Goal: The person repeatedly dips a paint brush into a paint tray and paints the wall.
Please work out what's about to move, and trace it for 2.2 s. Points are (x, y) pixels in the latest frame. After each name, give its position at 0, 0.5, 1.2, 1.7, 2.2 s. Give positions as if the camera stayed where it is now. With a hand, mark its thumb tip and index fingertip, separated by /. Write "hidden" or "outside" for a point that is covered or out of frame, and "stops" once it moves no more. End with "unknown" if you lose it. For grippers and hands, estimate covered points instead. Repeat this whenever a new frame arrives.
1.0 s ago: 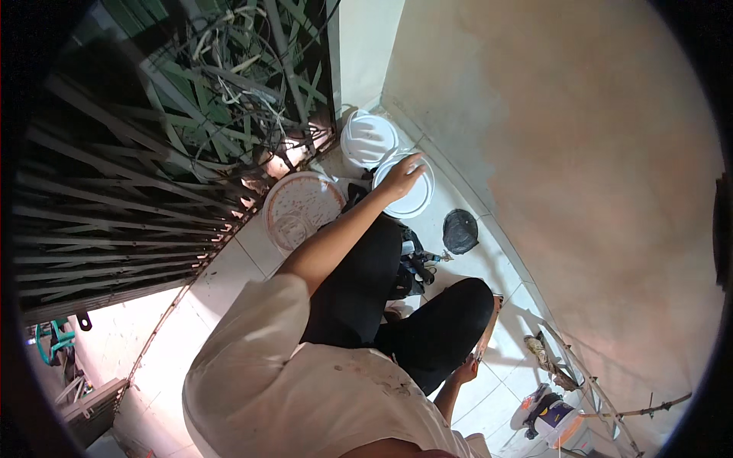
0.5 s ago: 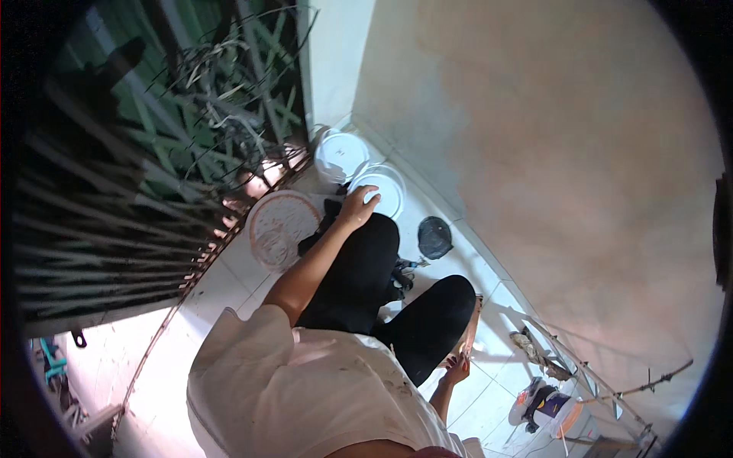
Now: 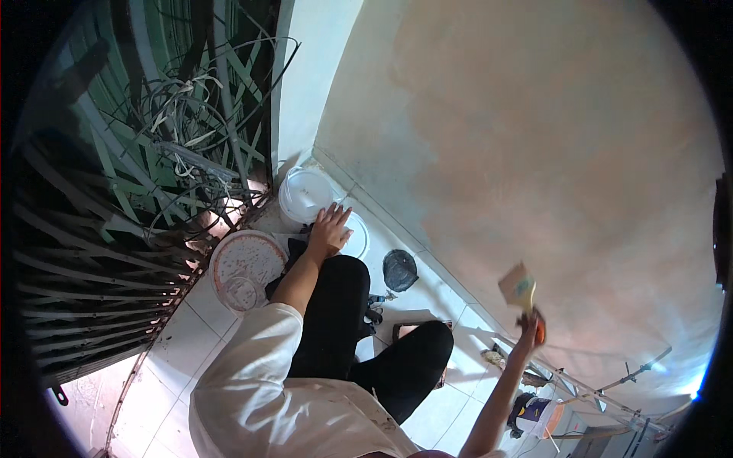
paint brush with orange handle: (523, 298) (431, 29) (403, 8) outside outside
right hand: (534, 316)/(532, 308) (453, 28)/(450, 29) (385, 38)/(390, 36) outside outside

